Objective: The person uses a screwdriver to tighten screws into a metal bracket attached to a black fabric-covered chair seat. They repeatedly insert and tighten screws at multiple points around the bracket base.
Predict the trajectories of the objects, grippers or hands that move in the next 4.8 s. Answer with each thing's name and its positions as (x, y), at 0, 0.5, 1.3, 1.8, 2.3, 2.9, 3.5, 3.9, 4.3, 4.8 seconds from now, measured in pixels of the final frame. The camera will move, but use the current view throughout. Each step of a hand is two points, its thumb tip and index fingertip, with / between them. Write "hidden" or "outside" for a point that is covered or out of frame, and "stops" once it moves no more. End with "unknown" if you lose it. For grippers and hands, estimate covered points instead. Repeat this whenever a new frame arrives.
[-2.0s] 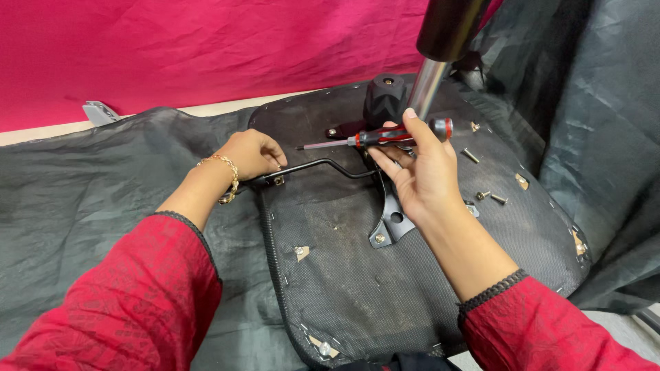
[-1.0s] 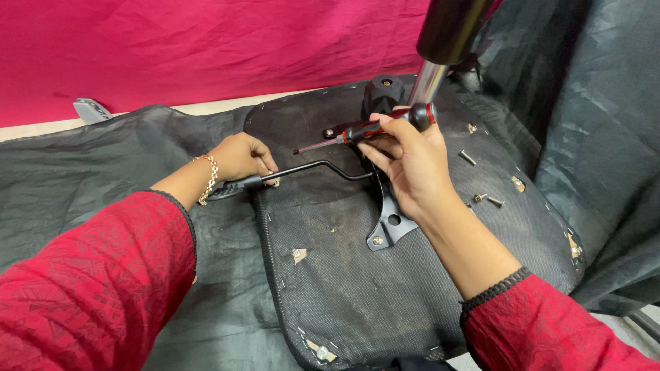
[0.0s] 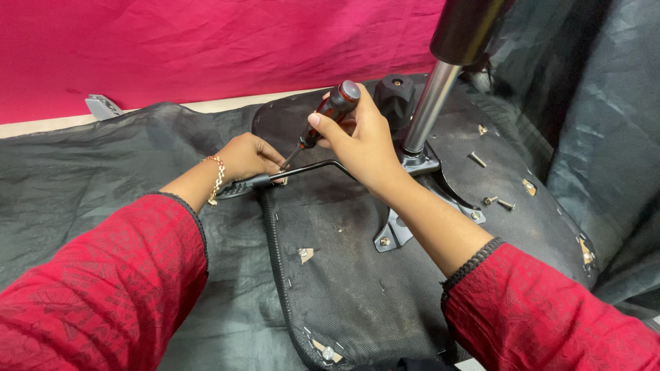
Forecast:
red and black screwdriver: (322, 122) (308, 115) (289, 103) (277, 97) (280, 98) (268, 98) (261, 101) (259, 100) (262, 101) (278, 98)
left hand: (278, 176)/(286, 165) (271, 169)/(280, 163) (277, 176)/(278, 176) (276, 164)/(281, 167) (268, 142)/(270, 135) (282, 120)/(273, 107) (274, 119)/(266, 109) (272, 118)/(262, 108) (275, 124)/(260, 107) (282, 125)/(272, 115)
right hand: (315, 119)/(329, 105) (294, 113)/(314, 90) (283, 108)/(288, 78) (262, 111)/(271, 65) (260, 110)/(273, 90) (257, 104)/(249, 68) (255, 115)/(264, 78) (248, 113)/(264, 85) (250, 118)/(267, 94) (260, 111)/(276, 90)

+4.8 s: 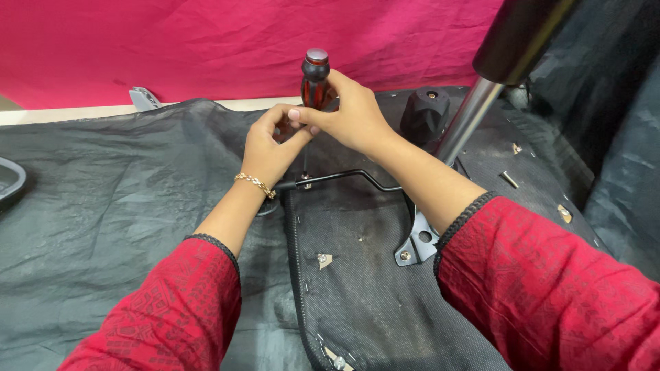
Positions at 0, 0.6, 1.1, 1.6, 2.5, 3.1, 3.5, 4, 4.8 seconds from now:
red and black screwdriver: (312, 104) (290, 108) (286, 111) (296, 106) (294, 104) (294, 108) (300, 108) (299, 107) (290, 106)
left hand: (314, 131)/(305, 121) (304, 130)/(305, 113) (305, 131)/(298, 106) (304, 132)/(295, 121) (298, 128)/(293, 109) (306, 134)/(298, 114) (308, 132)/(299, 119) (310, 129)/(296, 117) (300, 128)/(295, 111)
right hand: (296, 116)/(312, 97) (285, 126)/(284, 101) (283, 126)/(286, 100) (282, 124)/(298, 101) (288, 115)/(287, 94) (287, 122)/(301, 100) (284, 129)/(305, 109) (283, 116)/(290, 103) (285, 120)/(290, 101)

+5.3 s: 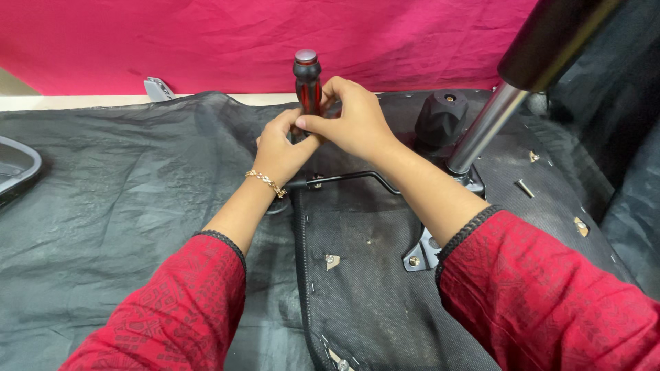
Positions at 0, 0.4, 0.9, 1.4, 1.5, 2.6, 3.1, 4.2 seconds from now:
right hand: (301, 123)/(320, 107) (301, 125)/(325, 108) (298, 126)/(310, 99) (304, 117)/(304, 97) (304, 121)/(310, 101) (303, 121)/(307, 97) (303, 123)/(315, 103) (303, 121)/(305, 99)

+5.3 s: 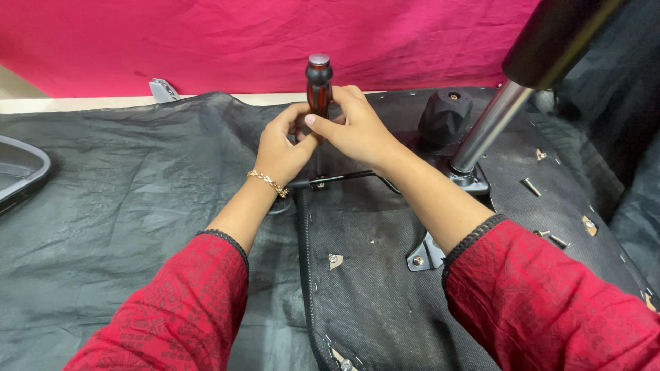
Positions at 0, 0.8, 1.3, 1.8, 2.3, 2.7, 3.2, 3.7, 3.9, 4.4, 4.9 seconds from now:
right hand: (309, 121)/(313, 100) (313, 119)/(313, 101) (304, 121)/(318, 108) (305, 126)/(325, 111) (306, 114)/(315, 101) (307, 122)/(317, 108) (312, 120)/(312, 99) (308, 123)/(317, 104) (305, 124)/(312, 104) (313, 120)/(313, 96) (311, 124)/(317, 103)

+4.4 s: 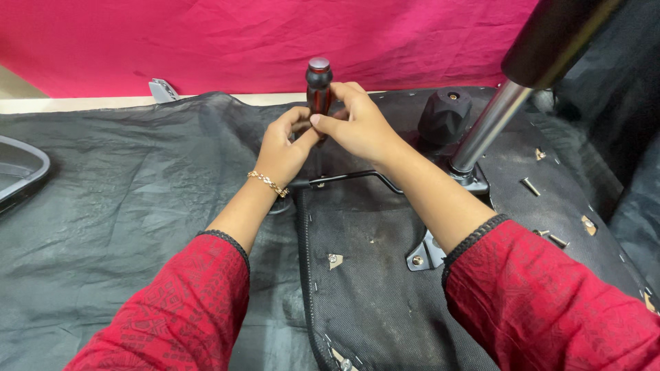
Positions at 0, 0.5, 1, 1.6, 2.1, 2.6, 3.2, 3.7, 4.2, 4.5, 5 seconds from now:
right hand: (314, 120)/(313, 96) (311, 124)/(318, 102) (310, 127)/(332, 109) (309, 121)/(311, 100) (314, 115)/(313, 90) (315, 120)/(317, 94) (303, 117)/(314, 100) (310, 112)/(315, 89) (310, 114)/(315, 90) (302, 116)/(324, 94) (305, 124)/(319, 96)

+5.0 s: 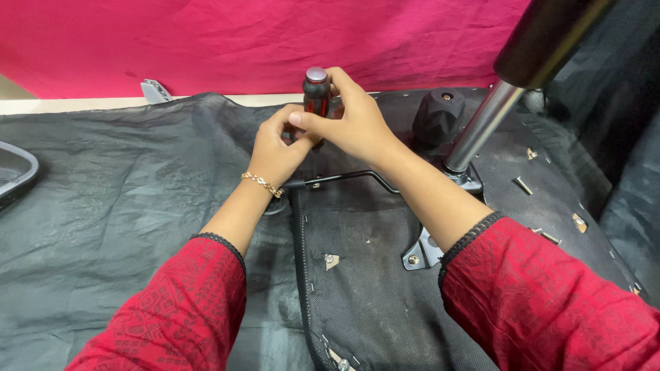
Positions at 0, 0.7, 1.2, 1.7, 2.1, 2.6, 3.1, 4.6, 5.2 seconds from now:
red and black screwdriver: (316, 117) (313, 117) (314, 119) (316, 123) (317, 120) (321, 121) (317, 118) (377, 121) (473, 176)
left hand: (322, 130)/(316, 119) (322, 133)/(317, 118) (324, 139)/(320, 126) (323, 141)/(323, 132) (308, 133)/(315, 120) (326, 142)/(318, 130) (330, 141)/(314, 128) (323, 138)/(326, 124) (392, 270)/(394, 254)
right hand: (299, 120)/(314, 93) (301, 117)/(313, 89) (298, 121)/(327, 94) (294, 129)/(324, 98) (305, 119)/(315, 100) (305, 118)/(308, 83) (299, 120)/(314, 105) (369, 117)/(385, 112) (499, 167)/(495, 155)

